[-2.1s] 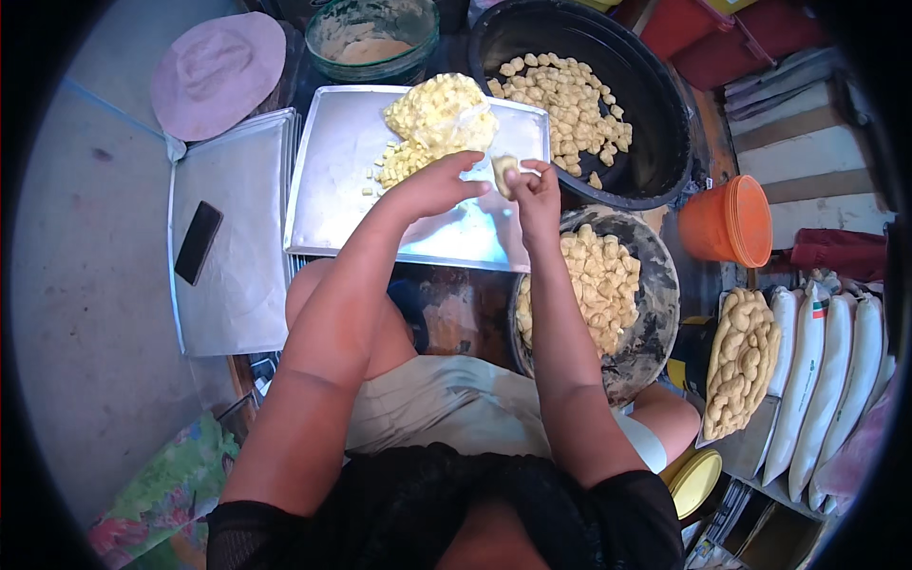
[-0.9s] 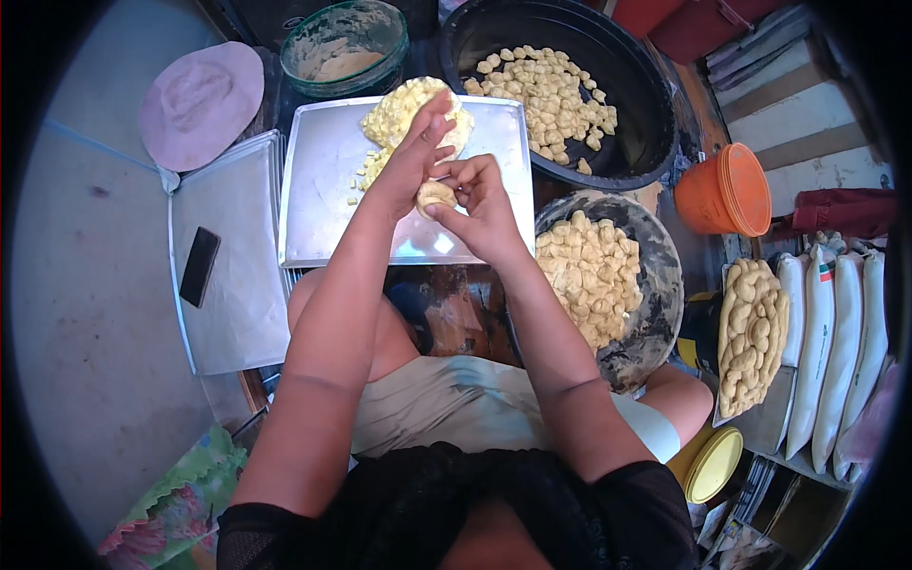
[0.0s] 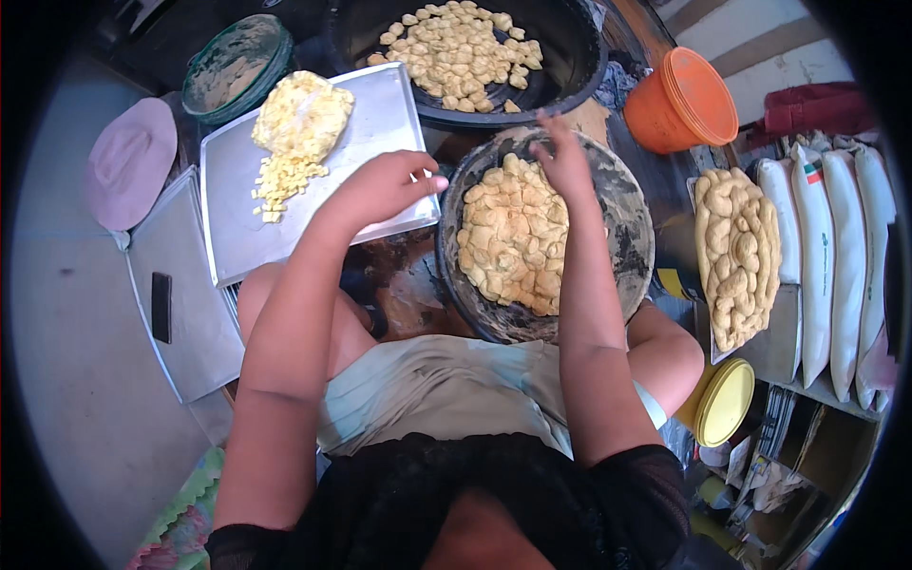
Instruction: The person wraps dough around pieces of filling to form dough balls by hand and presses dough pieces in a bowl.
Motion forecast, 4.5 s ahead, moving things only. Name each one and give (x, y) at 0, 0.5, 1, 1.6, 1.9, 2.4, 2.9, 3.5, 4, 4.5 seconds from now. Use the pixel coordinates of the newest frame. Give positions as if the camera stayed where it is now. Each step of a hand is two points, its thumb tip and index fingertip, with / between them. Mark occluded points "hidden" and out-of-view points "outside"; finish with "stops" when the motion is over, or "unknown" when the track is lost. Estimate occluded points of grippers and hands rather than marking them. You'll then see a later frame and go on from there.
left hand: (441, 185)/(435, 175) (495, 237)/(502, 221) (507, 247)/(518, 234) (505, 271)/(521, 260) (520, 270)/(531, 250) (503, 279)/(514, 264) (487, 280)/(503, 265) (500, 233)/(510, 221) (502, 291)/(506, 286) (487, 288)/(498, 283)
right hand: (530, 149)/(539, 112) (517, 254)/(522, 239) (533, 260)/(534, 236) (539, 291)/(530, 277) (542, 268)/(543, 243) (533, 279)/(535, 249) (520, 293)/(519, 262) (567, 255)/(571, 237) (535, 293)/(549, 268) (554, 295)/(579, 272)

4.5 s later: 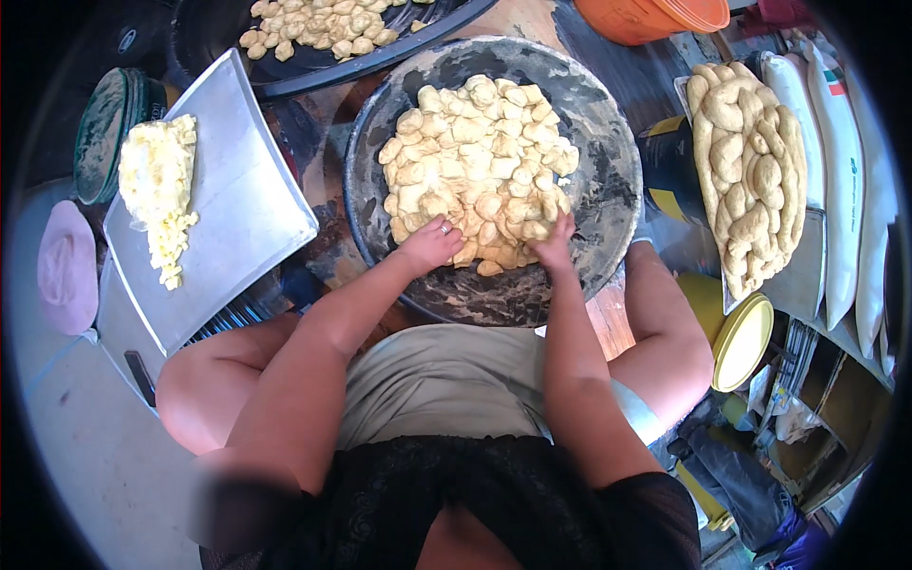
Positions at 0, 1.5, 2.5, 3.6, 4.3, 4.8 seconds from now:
clump of dough pieces: hidden (530, 237) (519, 258) (98, 345) (90, 386) (90, 386)
dough piece: hidden hidden hidden (134, 236) (97, 283) (97, 280)
left hand: (445, 249)/(458, 240) (502, 250)/(516, 228) (510, 251)/(518, 227) (123, 237)/(131, 202) (82, 281)/(91, 258) (84, 277)/(90, 262)
right hand: (530, 240)/(558, 206) (526, 235)/(564, 221) (521, 235)/(548, 208) (214, 230)/(195, 184) (190, 264)/(189, 258) (179, 270)/(173, 267)

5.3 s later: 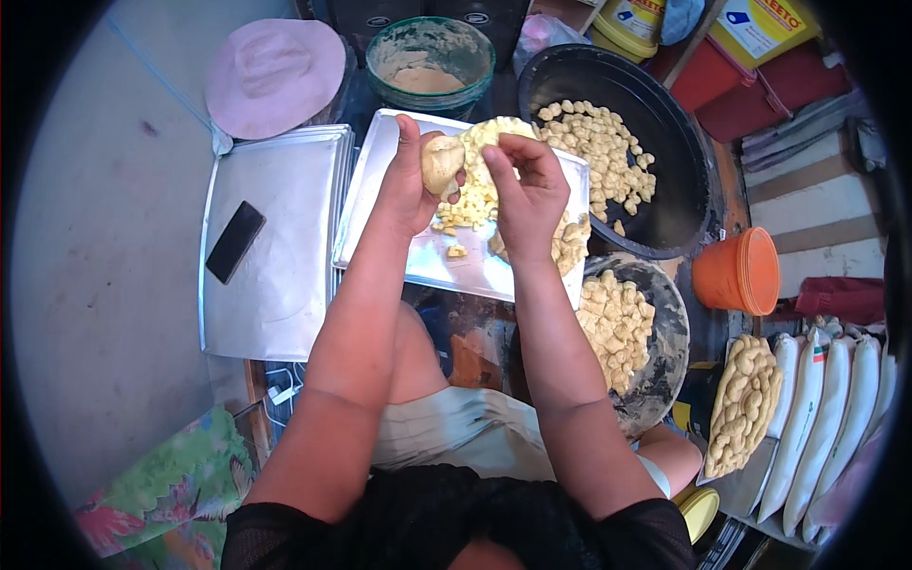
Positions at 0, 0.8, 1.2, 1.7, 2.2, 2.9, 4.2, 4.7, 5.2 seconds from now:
dough piece: (442, 161) (632, 206) hidden hidden hidden hidden hidden hidden hidden
dough piece: hidden (450, 168) (430, 134) (446, 146) (470, 163) (508, 177) hidden hidden hidden
dough piece: hidden hidden hidden hidden hidden hidden (508, 232) (506, 222) (465, 152)
small yellow filling cube: hidden hidden hidden (471, 238) (513, 201) hidden hidden hidden hidden
left hand: (393, 117)/(455, 148) (442, 113)/(457, 147) (427, 133)/(424, 115) (443, 141)/(443, 124) (471, 163)/(478, 134) (516, 186)/(518, 136) (502, 178)/(497, 173) (494, 204)/(499, 189) (463, 153)/(458, 135)
right hand: (492, 152)/(499, 146) (653, 210)/(666, 183) (493, 248)/(490, 232) (478, 244)/(474, 235) (513, 209)/(511, 191) (499, 208)/(501, 192) (511, 245)/(521, 217) (510, 223)/(514, 213) (483, 246)/(482, 239)

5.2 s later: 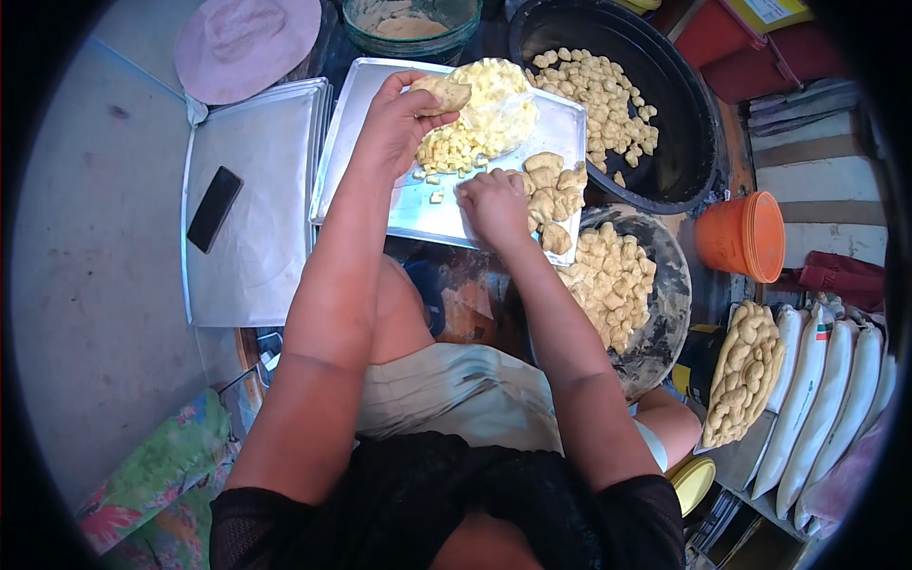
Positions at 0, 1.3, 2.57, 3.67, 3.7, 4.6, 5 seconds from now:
dough piece: (440, 95) (516, 139) hidden hidden hidden hidden hidden
dough piece: hidden hidden (577, 139) (459, 97) (461, 97) (503, 130) (521, 137)
left hand: (437, 96)/(433, 77) (519, 125)/(518, 122) (509, 156)/(512, 140) (445, 98)/(456, 85) (445, 98)/(457, 86) (499, 108)/(497, 91) (483, 84)/(501, 118)
right hand: (468, 196)/(467, 189) (505, 132)/(518, 108) (613, 136)/(613, 123) (479, 171)/(481, 155) (489, 157)/(492, 137) (493, 141)/(510, 109) (522, 150)/(531, 116)

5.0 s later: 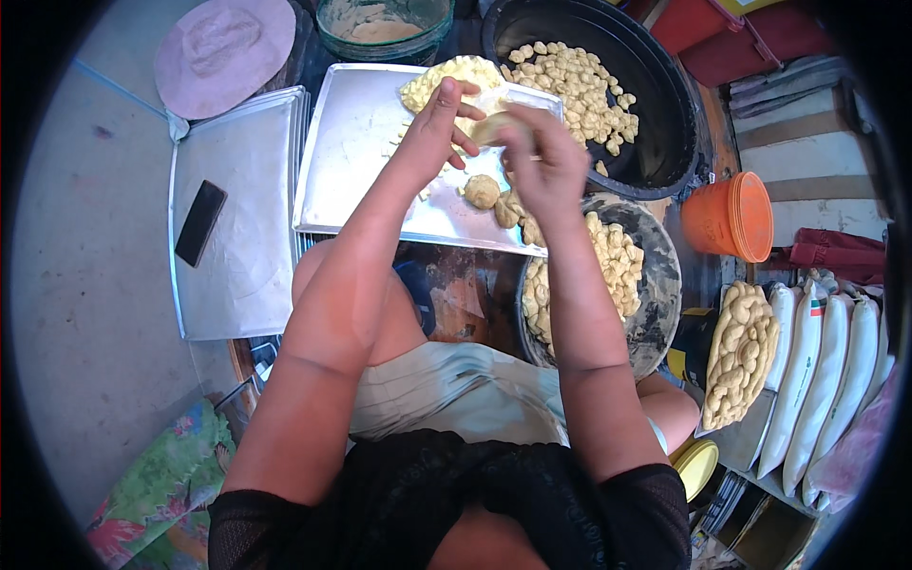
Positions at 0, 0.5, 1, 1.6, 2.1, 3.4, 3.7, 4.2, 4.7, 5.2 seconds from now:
dough piece: (482, 191) (483, 185) (424, 102) (425, 102) (434, 104) hidden hidden hidden hidden hidden
dough piece: hidden hidden hidden hidden hidden (555, 167) (552, 143) (421, 101) (432, 109) (443, 112)
small yellow filling cube: hidden hidden hidden (446, 181) (474, 149) hidden hidden hidden hidden hidden
small yellow filling cube: hidden hidden hidden hidden hidden hidden hidden hidden (431, 189) (454, 159)
left hand: (454, 79)/(476, 112) (476, 106)/(474, 115) (430, 82)/(431, 85) (418, 83)/(428, 82) (430, 100)/(437, 86) (466, 86)/(476, 98) (489, 111)/(489, 124) (410, 91)/(427, 80) (425, 96)/(432, 82) (434, 98)/(447, 88)
right hand: (496, 142)/(504, 108) (488, 199)/(481, 179) (446, 190)/(443, 175) (448, 194)/(449, 183) (471, 158)/(472, 145) (544, 163)/(559, 139) (550, 148)/(556, 135) (426, 194)/(422, 189) (438, 198)/(435, 183) (457, 167)/(456, 151)

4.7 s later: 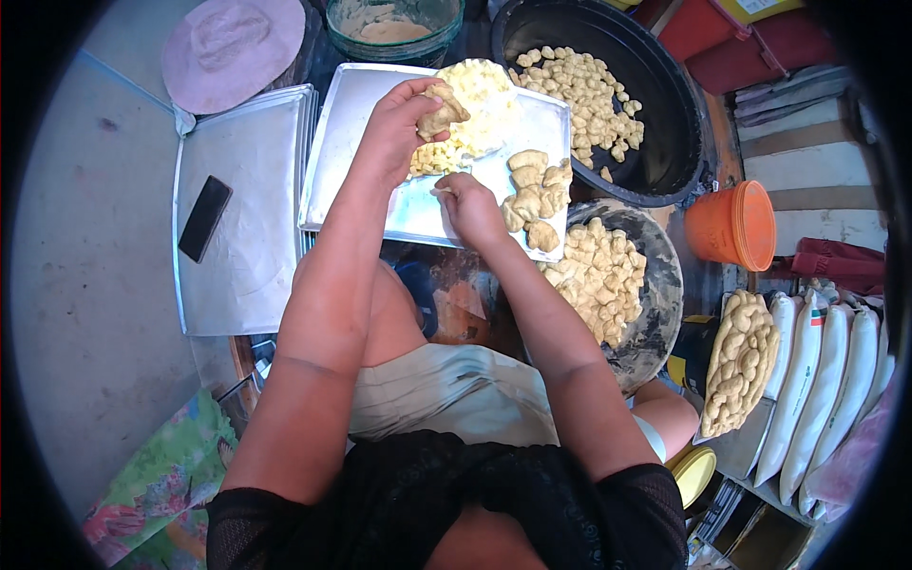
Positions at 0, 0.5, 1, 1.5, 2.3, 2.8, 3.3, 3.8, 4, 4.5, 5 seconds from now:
dough piece: (440, 111) (451, 114) (475, 111) (506, 151) (519, 148) (484, 142) hidden hidden hidden hidden hidden
dough piece: hidden hidden hidden hidden hidden hidden hidden (535, 177) (541, 185) (455, 105) (471, 116)
small yellow filling cube: (437, 191) (461, 162) hidden hidden hidden hidden hidden hidden hidden hidden hidden
small yellow filling cube: hidden hidden hidden hidden hidden hidden hidden hidden hidden (478, 177) (506, 153)
left hand: (434, 98)/(442, 84) (444, 100)/(457, 91) (469, 102)/(478, 94) (509, 152)/(517, 123) (520, 144)/(520, 135) (476, 91)/(514, 96) (428, 93)/(501, 86) (437, 65)/(459, 73) (479, 95)/(488, 102) (453, 103)/(452, 92) (463, 113)/(472, 93)
right hand: (444, 201)/(441, 186) (464, 170)/(463, 154) (460, 136)/(476, 111) (488, 149)/(514, 133) (534, 135)/(532, 118) (481, 180)/(496, 147) (486, 183)/(506, 142) (546, 212)/(522, 185) (541, 186)/(538, 168) (483, 185)/(482, 173) (497, 158)/(502, 152)

